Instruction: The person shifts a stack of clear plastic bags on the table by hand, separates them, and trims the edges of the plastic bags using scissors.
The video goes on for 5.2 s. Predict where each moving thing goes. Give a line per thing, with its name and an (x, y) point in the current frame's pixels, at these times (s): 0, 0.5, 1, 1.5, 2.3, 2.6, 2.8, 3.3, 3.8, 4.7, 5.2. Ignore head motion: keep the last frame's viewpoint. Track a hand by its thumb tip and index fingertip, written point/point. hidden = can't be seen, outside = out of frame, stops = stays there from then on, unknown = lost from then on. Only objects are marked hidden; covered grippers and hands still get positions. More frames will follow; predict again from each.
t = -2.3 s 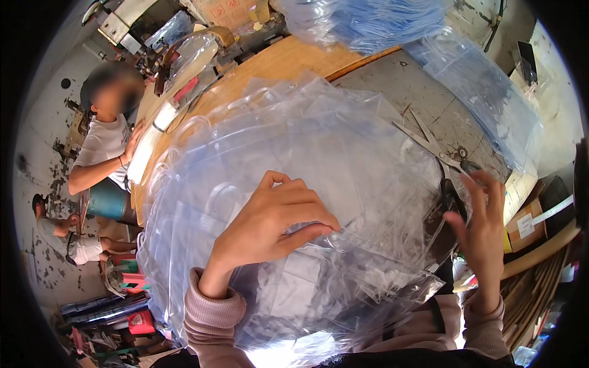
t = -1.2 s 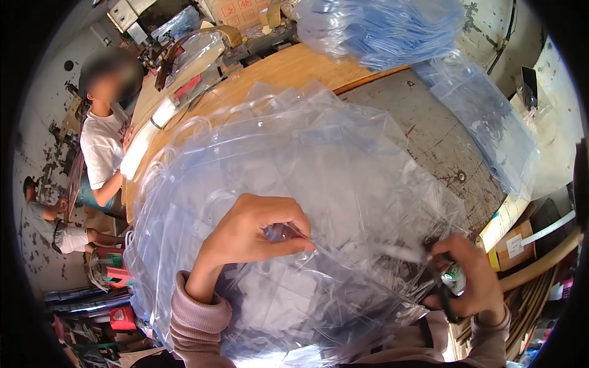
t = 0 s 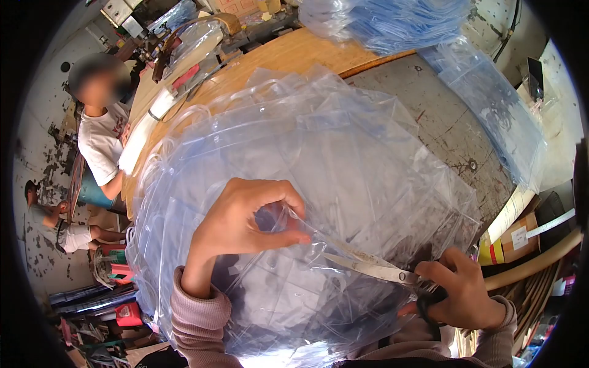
black-handled scissors: (403, 276) (390, 282) (391, 281) (391, 277) (389, 278) (387, 278) (388, 281) (386, 282) (386, 284) (383, 285) (384, 288)
clear plastic bag: (304, 285) (300, 288) (299, 287) (302, 287) (302, 283) (303, 287) (302, 287) (302, 290) (304, 290) (304, 291) (309, 299)
left hand: (312, 238)/(294, 222) (307, 243)/(281, 231) (305, 242)/(279, 230) (305, 243)/(279, 230) (305, 247)/(277, 231) (308, 250)/(280, 236) (308, 251)/(281, 237) (308, 255)/(282, 240) (308, 258)/(279, 244) (313, 260)/(284, 248) (319, 264)/(292, 254)
right hand: (405, 313)/(418, 275) (390, 319)/(407, 278) (388, 320)/(406, 279) (390, 319)/(409, 271) (391, 323)/(403, 277) (388, 318)/(404, 271) (387, 322)/(402, 274) (385, 321)/(402, 272) (388, 328)/(406, 274) stops

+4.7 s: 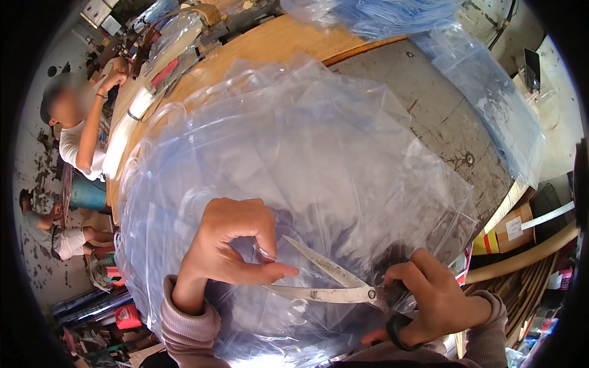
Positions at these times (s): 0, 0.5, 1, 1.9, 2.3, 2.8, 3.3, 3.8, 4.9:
black-handled scissors: (372, 294) (372, 298) (409, 265) (404, 174) stops
clear plastic bag: (285, 305) (293, 314) (297, 311) (292, 313) (293, 323) (291, 325) (316, 340) (309, 327) (292, 278)
left hand: (295, 270)/(261, 260) (301, 275)/(270, 266) (302, 272)/(270, 262) (308, 269)/(281, 256) (330, 296)/(347, 290) (355, 304)/(366, 301) (342, 326)/(334, 332) (322, 280)/(294, 298) (189, 305)/(192, 307)
right hand: (370, 336)/(391, 282) (374, 337)/(394, 281) (403, 303)/(427, 245) (367, 296)/(362, 289) (363, 284)/(357, 275) (394, 219)/(392, 209) (536, 228)/(537, 222) (495, 242)/(494, 239) (393, 334)/(395, 307)

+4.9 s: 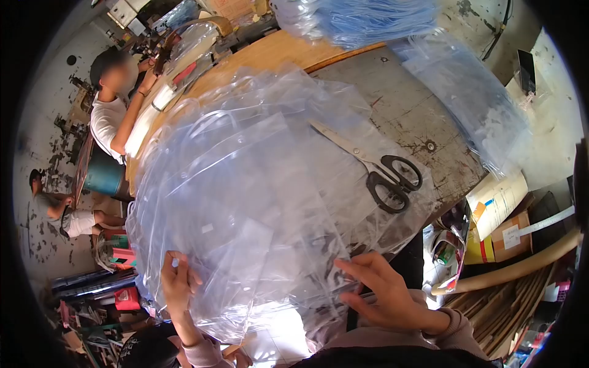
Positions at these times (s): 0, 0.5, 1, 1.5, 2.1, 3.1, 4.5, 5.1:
clear plastic bag: (256, 221) (251, 222) (254, 219) (284, 220) (469, 102) stops
clear plastic bag: hidden hidden hidden hidden (303, 184) (303, 184) (359, 163) (356, 161)
left hand: (181, 255)/(183, 258) (196, 274)/(200, 274) (199, 275)/(202, 274) (228, 300)/(218, 294) (365, 307)/(366, 306) (309, 255)/(310, 249) (347, 279)/(350, 259) (365, 282)/(369, 261)
right hand: (343, 296)/(340, 262) (350, 282)/(326, 250) (345, 280)/(318, 258) (383, 277)/(402, 226) (554, 123)/(552, 110) (384, 263)/(379, 245) (462, 194)/(456, 185) (441, 216)/(438, 216)

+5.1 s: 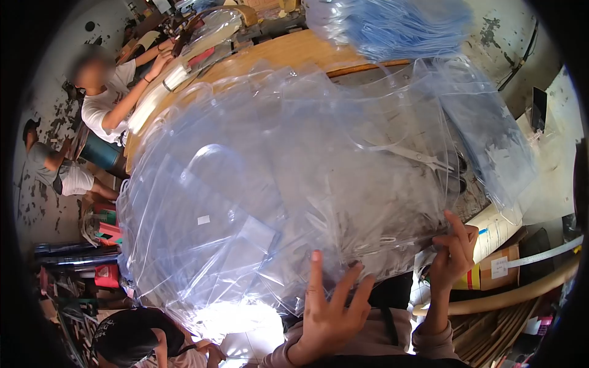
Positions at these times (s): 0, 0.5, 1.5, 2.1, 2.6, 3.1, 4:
clear plastic bag: (368, 175) (379, 174) (394, 179) (387, 178) (389, 176) (392, 172) hidden
left hand: (360, 297)/(368, 277) (381, 297)/(390, 283) (357, 278)/(332, 250) (369, 275)/(349, 245) (380, 274)/(357, 261) (381, 275)/(356, 265) unknown
right hand: (442, 241)/(439, 241) (417, 249)/(422, 238) (390, 253)/(389, 255) (415, 241)/(408, 249) stops

